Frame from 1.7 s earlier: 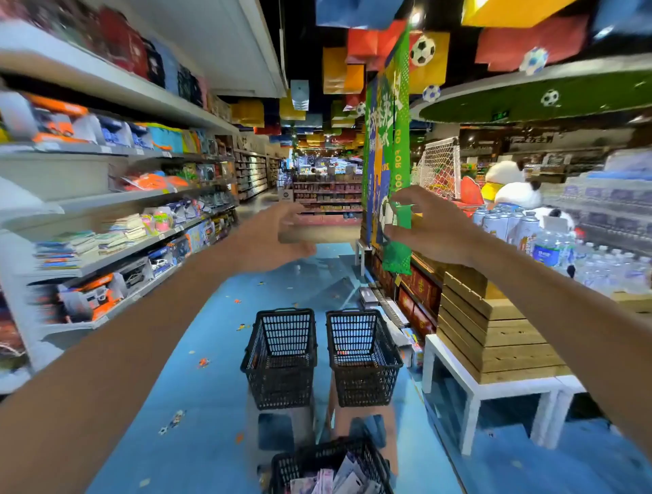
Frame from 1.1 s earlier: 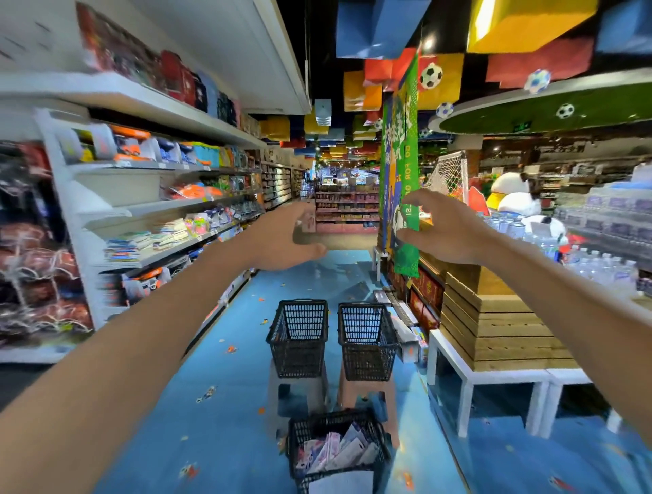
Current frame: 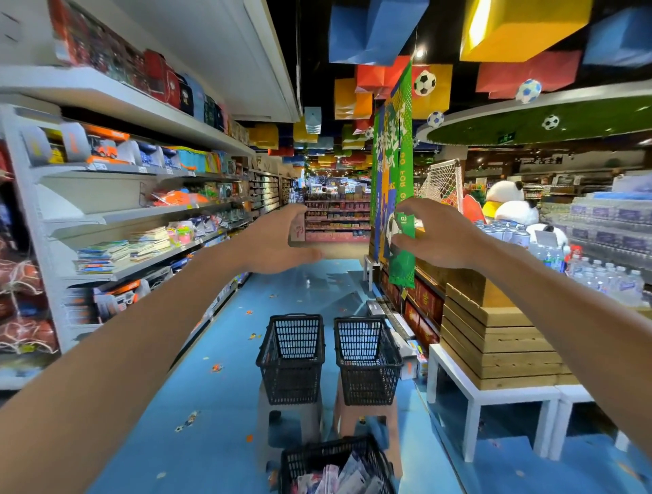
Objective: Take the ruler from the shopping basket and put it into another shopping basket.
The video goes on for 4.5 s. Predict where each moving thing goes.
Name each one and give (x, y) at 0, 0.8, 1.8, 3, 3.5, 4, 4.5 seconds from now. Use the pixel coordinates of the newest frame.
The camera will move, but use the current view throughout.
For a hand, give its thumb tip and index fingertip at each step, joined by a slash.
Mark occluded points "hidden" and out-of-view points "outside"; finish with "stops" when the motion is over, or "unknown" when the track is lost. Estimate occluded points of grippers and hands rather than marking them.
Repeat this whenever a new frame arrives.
left hand: (324, 251)/(306, 204) (326, 217)/(314, 195) (343, 234)/(329, 210) (290, 289)/(279, 237) (330, 266)/(317, 229) (331, 250)/(326, 227) (333, 284)/(328, 273)
right hand: (391, 237)/(396, 205) (362, 212)/(367, 196) (380, 220)/(384, 204) (364, 263)/(375, 223) (380, 248)/(388, 219) (362, 241)/(368, 224) (349, 284)/(353, 276)

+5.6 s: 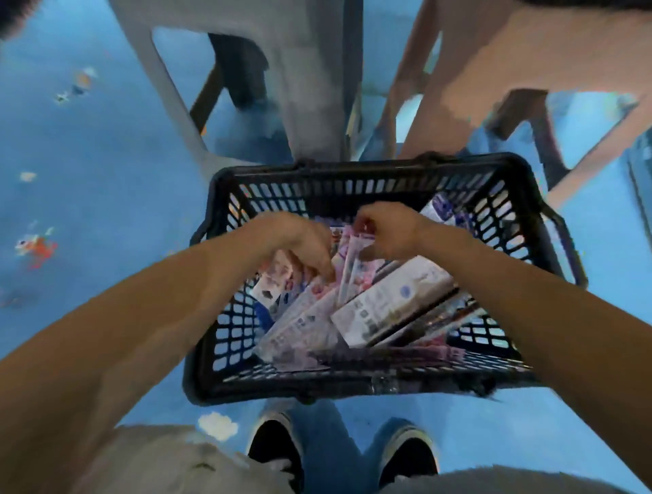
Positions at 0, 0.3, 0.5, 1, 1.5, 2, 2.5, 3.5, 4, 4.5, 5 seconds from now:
bunch of pink packaged rulers: (346, 275) (355, 264) (345, 226) (324, 209) (307, 194) (316, 218) (305, 222) (302, 209) (322, 211) (343, 211) (364, 172)
left hand: (324, 281)/(309, 279) (358, 253)/(345, 246) (378, 215)/(376, 230) (337, 200)/(342, 212) (324, 195)/(322, 211) (337, 219)/(328, 231) (327, 207)/(325, 217) (319, 194)/(318, 223) (347, 234)/(337, 231) (357, 236)/(359, 234) (346, 245)/(344, 225)
right hand: (361, 257)/(361, 232) (363, 227)/(369, 220) (375, 171)/(381, 158) (355, 197)/(355, 190) (348, 270)/(357, 260) (370, 174)/(375, 169) (351, 172)/(346, 174) (350, 195)/(355, 202) (388, 169)/(378, 166) (334, 165)/(344, 157) (344, 143)/(360, 136)

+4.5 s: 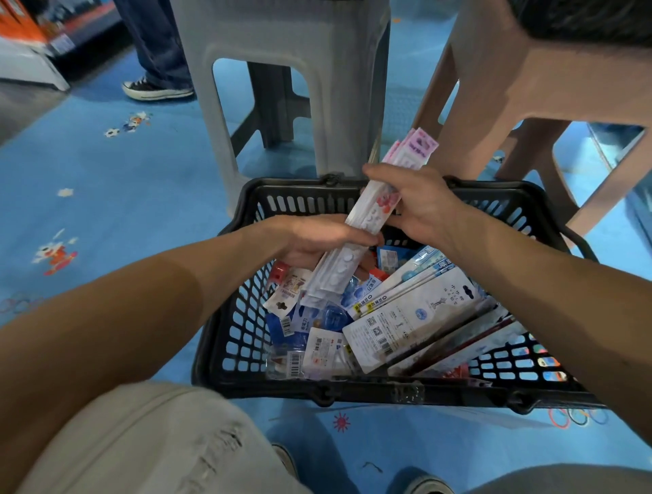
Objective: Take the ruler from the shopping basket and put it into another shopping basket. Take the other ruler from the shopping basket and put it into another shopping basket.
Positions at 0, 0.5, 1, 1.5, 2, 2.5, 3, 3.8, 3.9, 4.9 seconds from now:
bunch of pink packaged rulers: (367, 219) (389, 182) (387, 158) outside hidden outside outside outside outside hidden
left hand: (380, 244)/(380, 247) (367, 256)/(365, 241) (376, 241)/(370, 234) outside unknown
right hand: (362, 174)/(370, 170) (373, 153)/(388, 147) (365, 140)/(384, 128) outside unknown

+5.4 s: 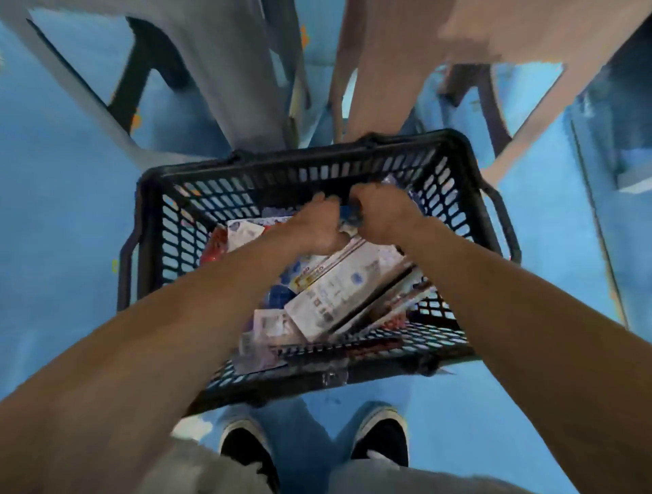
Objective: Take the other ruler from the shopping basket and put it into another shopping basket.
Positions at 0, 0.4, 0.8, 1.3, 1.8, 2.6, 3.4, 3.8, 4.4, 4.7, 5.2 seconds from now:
bunch of blue packaged rulers: (331, 262) (330, 252) (322, 238) (298, 233) (298, 237) (294, 235) (299, 232) (298, 239) (302, 236) (301, 237) (308, 247)
bunch of red pencil (paintbrush) packs with white backs: (344, 288) (344, 288) (344, 288) (344, 288) (344, 288) (344, 288) (322, 293) (313, 284) stops
left hand: (346, 238)/(337, 221) (349, 233)/(338, 229) (354, 218)/(348, 220) (311, 226)/(316, 219) (310, 239)/(316, 229) (318, 241)/(317, 227) (327, 235)/(324, 225) (337, 245)/(333, 230) (332, 247)/(325, 234) (336, 231)/(325, 235) (332, 226)/(326, 238)
right hand: (359, 223)/(355, 206) (373, 233)/(354, 218) (353, 207)/(345, 196) (378, 221)/(371, 216) (390, 211)/(379, 206) (338, 196)/(347, 162) (366, 255)/(361, 256) (362, 209)/(350, 209) (372, 263)/(359, 247) (372, 248)/(366, 247) (377, 193)/(358, 196)

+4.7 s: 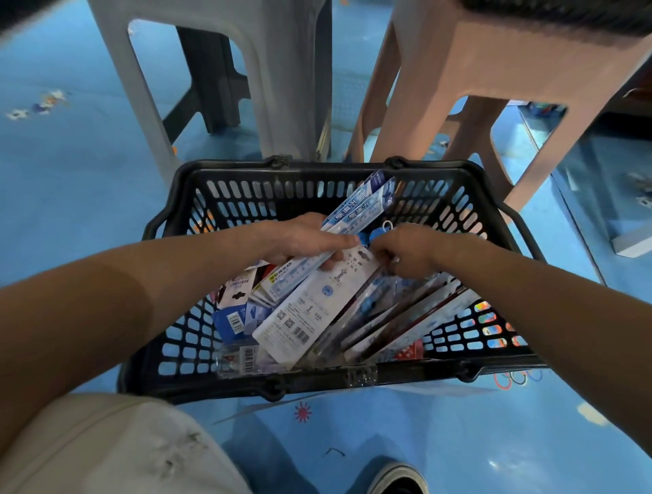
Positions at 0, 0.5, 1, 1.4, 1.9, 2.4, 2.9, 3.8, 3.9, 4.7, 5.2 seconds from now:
bunch of blue packaged rulers: (324, 241) (335, 242) (334, 218) (337, 197) (352, 154) (344, 154) (359, 57) hidden hidden outside outside
left hand: (359, 241)/(344, 250) (362, 223)/(347, 250) (343, 252)/(346, 234) (346, 235)/(347, 221) (329, 261)/(327, 249) (328, 225)/(326, 215) (339, 83)/(367, 69) unknown
right hand: (392, 266)/(386, 264) (405, 200)/(387, 200) (357, 159)/(396, 157) (327, 163)/(335, 151) (328, 136)/(349, 125) (342, 150)/(340, 127) (388, 35)/(364, 7) unknown

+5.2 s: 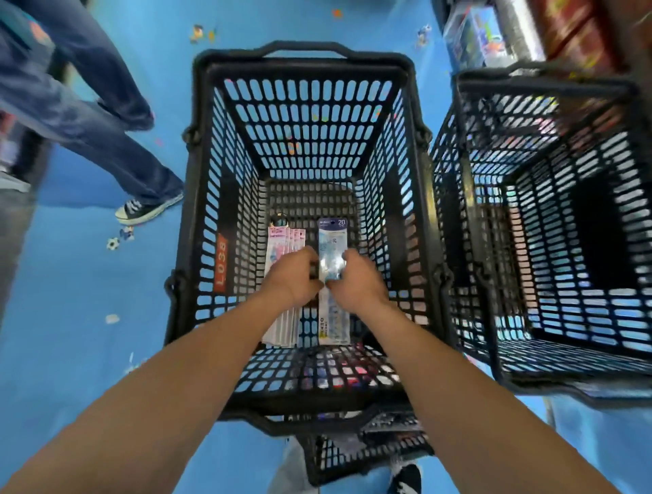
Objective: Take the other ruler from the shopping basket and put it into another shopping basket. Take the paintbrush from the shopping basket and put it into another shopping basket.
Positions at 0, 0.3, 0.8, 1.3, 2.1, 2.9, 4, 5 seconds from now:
bunch of blue packaged rulers: (333, 280) (354, 311) (354, 311) hidden hidden hidden hidden hidden
bunch of red pencil (paintbrush) packs with white backs: (373, 391) (373, 391) (373, 391) (373, 391) (379, 385) (360, 389) (360, 387) (366, 397)
left hand: (320, 284)/(316, 261) (315, 284)/(299, 254) outside (406, 465)/(398, 444) (376, 418)/(363, 382) (360, 378)/(354, 381) (361, 391)/(358, 382) (370, 398)/(366, 387)
right hand: (332, 280)/(341, 261) (321, 280)/(333, 249) (532, 478)/(528, 467) (442, 481)/(435, 472) (401, 391)/(397, 382) (392, 381)/(390, 376) (402, 419)/(405, 396) (403, 386)/(392, 389)

